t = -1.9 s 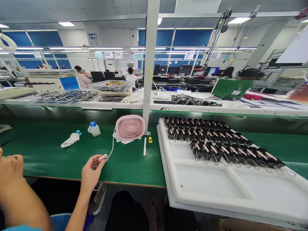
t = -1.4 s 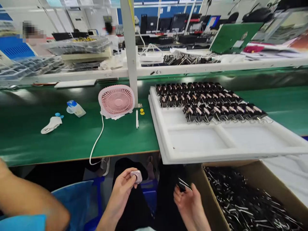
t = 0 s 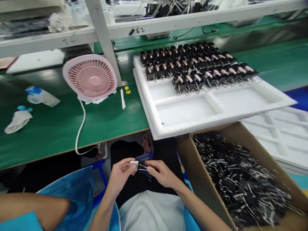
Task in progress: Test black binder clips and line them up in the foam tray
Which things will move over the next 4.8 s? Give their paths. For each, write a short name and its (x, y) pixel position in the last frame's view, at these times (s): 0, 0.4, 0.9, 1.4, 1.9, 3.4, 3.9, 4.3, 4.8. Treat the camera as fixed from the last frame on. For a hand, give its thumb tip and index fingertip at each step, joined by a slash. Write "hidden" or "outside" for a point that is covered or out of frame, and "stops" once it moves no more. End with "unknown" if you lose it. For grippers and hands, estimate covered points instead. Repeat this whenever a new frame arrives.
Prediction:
small pink square device: (134, 166) (141, 161) (133, 161) (131, 158) (140, 158) (135, 172) (147, 147) (160, 120) (179, 83)
black binder clip: (142, 167) (149, 164) (133, 172) (129, 166) (133, 165) (126, 171) (139, 145) (152, 118) (170, 81)
black binder clip: hidden hidden hidden (230, 148) (157, 169) (143, 169) (131, 171) (150, 138) (177, 93)
left hand: (138, 165)/(135, 160) (146, 162)/(139, 155) (135, 160)/(132, 152) (134, 157)/(132, 152) (138, 155)/(141, 152) (137, 176)/(140, 167) (134, 178)/(133, 166) (113, 157)/(122, 151) (129, 158)/(129, 155)
right hand: (147, 167)/(145, 172) (154, 168)/(150, 167) (199, 140)/(200, 140) (231, 143)/(228, 149) (161, 173)/(159, 171) (148, 169)/(145, 164) unknown

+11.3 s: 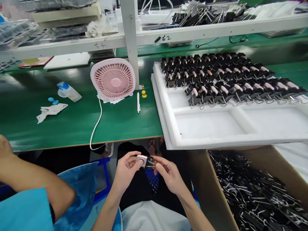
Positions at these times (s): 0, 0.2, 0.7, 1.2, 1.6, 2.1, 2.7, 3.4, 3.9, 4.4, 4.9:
small pink square device: (141, 160) (140, 161) (134, 160) (133, 159) (132, 158) (144, 166) (144, 173) (146, 177) (161, 181) (187, 95) (185, 93)
black binder clip: (151, 162) (149, 162) (140, 166) (131, 168) (129, 165) (138, 165) (135, 170) (139, 174) (152, 177) (183, 92) (181, 91)
black binder clip: hidden hidden hidden hidden (233, 161) (169, 188) (157, 175) (154, 177) (170, 188) (175, 153) (179, 123)
left hand: (144, 160)/(140, 154) (143, 160)/(140, 154) (142, 160)/(136, 149) (144, 161)/(138, 152) (139, 161)/(135, 152) (149, 166)/(148, 160) (148, 174)/(148, 167) (153, 178)/(153, 171) (131, 152)/(134, 145) (136, 158)/(135, 155) (134, 158)/(134, 155)
right hand: (156, 163)/(150, 158) (156, 163)/(150, 159) (170, 177)/(165, 170) (217, 161)/(218, 160) (245, 159)/(240, 160) (183, 198)/(177, 188) (167, 174)/(156, 173) (163, 177)/(154, 173) (169, 189)/(166, 179) (190, 99)/(196, 96) (185, 95)/(188, 93)

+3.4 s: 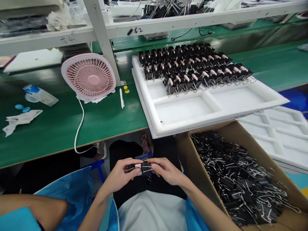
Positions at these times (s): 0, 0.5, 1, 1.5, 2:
small pink square device: (138, 169) (151, 170) (166, 87) (163, 86) (161, 84)
black binder clip: (130, 168) (142, 168) (162, 84) (161, 84) (159, 82)
black binder clip: (146, 168) (160, 174) (161, 142) (162, 114) (163, 91)
left hand: (141, 168)/(143, 163) (117, 148)/(122, 142) (127, 155)/(126, 152) stops
right hand: (151, 165)/(144, 163) (154, 173)/(153, 166) (165, 89)/(169, 86) (161, 87)/(164, 85) (263, 119)/(258, 120)

